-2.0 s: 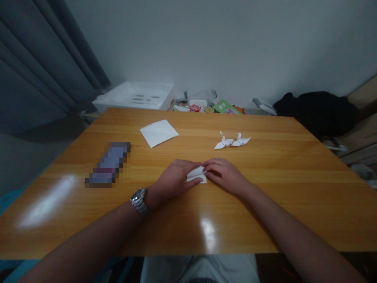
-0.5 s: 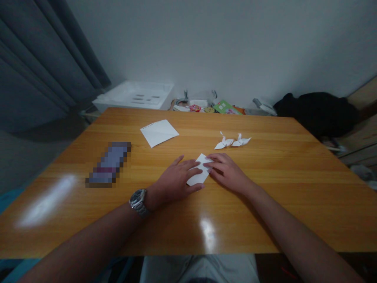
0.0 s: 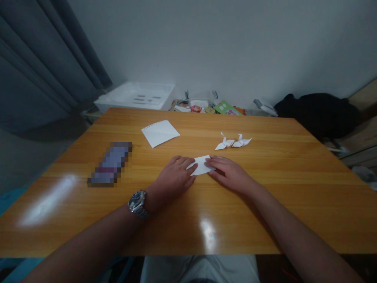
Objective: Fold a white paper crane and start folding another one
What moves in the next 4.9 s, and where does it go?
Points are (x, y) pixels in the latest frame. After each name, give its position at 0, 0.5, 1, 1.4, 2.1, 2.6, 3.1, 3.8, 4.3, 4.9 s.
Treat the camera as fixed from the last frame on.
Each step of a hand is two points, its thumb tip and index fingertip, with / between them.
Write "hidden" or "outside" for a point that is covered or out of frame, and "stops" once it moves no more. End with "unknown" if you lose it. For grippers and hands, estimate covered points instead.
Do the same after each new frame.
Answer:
left hand: (196, 177)/(199, 167) (197, 175)/(198, 166) (197, 175)/(197, 167) (198, 175)/(198, 167) (201, 187)/(207, 178) (201, 187)/(206, 178) (201, 187)/(208, 175) (200, 187)/(206, 176) (199, 183)/(204, 175) (200, 187)/(206, 176)
right hand: (210, 173)/(204, 165) (211, 175)/(204, 167) (210, 176)/(204, 169) (213, 173)/(208, 172) (213, 165)/(213, 165) (211, 163)/(212, 163) (208, 162)/(208, 162) stops

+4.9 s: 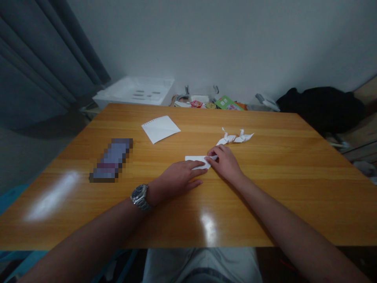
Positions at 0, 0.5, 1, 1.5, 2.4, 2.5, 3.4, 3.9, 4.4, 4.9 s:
right hand: (207, 158)/(210, 158) (207, 157)/(210, 157) (212, 172)/(207, 168) (211, 178)/(207, 169) (225, 161)/(221, 154) (226, 160)/(221, 154) (224, 164)/(217, 157) (220, 172)/(211, 164) (216, 177)/(207, 166) (216, 179)/(208, 167)

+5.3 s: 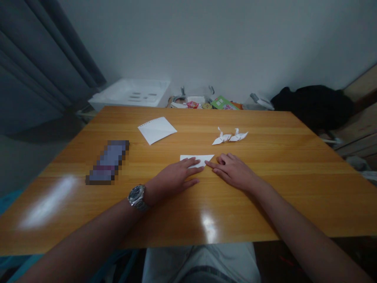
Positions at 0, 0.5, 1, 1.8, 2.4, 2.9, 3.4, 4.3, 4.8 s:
left hand: (198, 182)/(204, 169) (198, 182)/(203, 169) (197, 183)/(204, 169) (195, 182)/(203, 172) (196, 183)/(202, 169) (195, 182)/(203, 170) (197, 181)/(202, 166) (195, 178)/(198, 163) (199, 183)/(204, 170)
right hand: (215, 171)/(205, 163) (220, 161)/(214, 152) (213, 176)/(204, 165) (218, 163)/(210, 156) (218, 163)/(211, 156) (217, 163)/(210, 156) (217, 165)/(210, 159) (211, 173)/(204, 168) (211, 171)/(203, 163)

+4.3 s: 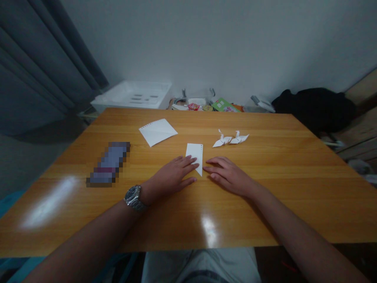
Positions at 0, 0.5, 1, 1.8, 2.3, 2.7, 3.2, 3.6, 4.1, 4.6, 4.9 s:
folded white paper: (194, 157) (203, 163) (200, 164) (197, 167) (197, 165) (198, 163) (204, 163) (205, 163) (205, 164) (199, 163) (199, 162)
left hand: (195, 180)/(199, 166) (200, 186)/(204, 172) (198, 179)/(198, 163) (194, 176)/(196, 164) (191, 172)/(195, 167) (193, 169)/(196, 166) (193, 163)/(196, 152) (197, 182)/(202, 170) (198, 184)/(203, 171) (195, 173)/(195, 170) (196, 172)/(196, 168)
right hand: (212, 176)/(204, 170) (211, 174)/(204, 165) (208, 177)/(203, 168) (204, 174)/(198, 167) (205, 172)/(201, 170) (206, 169)/(202, 165) (211, 159)/(207, 157) (212, 158)/(209, 156) (212, 161)/(208, 157) (210, 175)/(204, 169) (210, 173)/(204, 167)

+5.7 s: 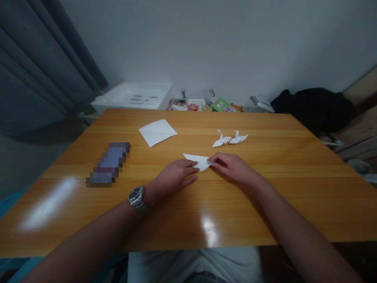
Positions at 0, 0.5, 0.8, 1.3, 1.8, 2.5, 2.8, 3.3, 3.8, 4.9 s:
right hand: (214, 165)/(210, 165) (211, 162)/(209, 161) (208, 161)/(209, 161) (207, 160)/(208, 160) (206, 160)/(208, 160) (206, 161)/(207, 160) (205, 161)/(207, 160) (205, 161)/(207, 160) (205, 162)/(206, 161) (209, 161)/(206, 155)

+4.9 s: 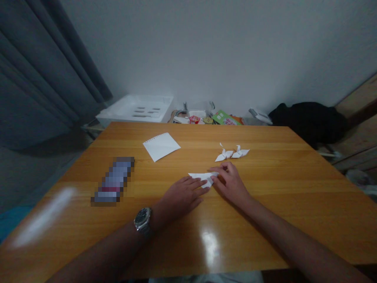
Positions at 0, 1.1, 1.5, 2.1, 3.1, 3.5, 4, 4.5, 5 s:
left hand: (202, 200)/(210, 190) (201, 199)/(209, 190) (202, 199)/(210, 190) (202, 199)/(208, 193) (199, 192)/(200, 188) (199, 190)/(200, 184) (200, 190)/(196, 174) (198, 189)/(198, 172) (195, 187)/(198, 171)
right hand: (213, 177)/(210, 170) (225, 181)/(219, 172) (231, 175)/(224, 166) (216, 199)/(208, 180) (217, 195)/(209, 179) (217, 195)/(209, 180) (213, 206)/(204, 191) (215, 183)/(206, 177) (209, 182)/(200, 177)

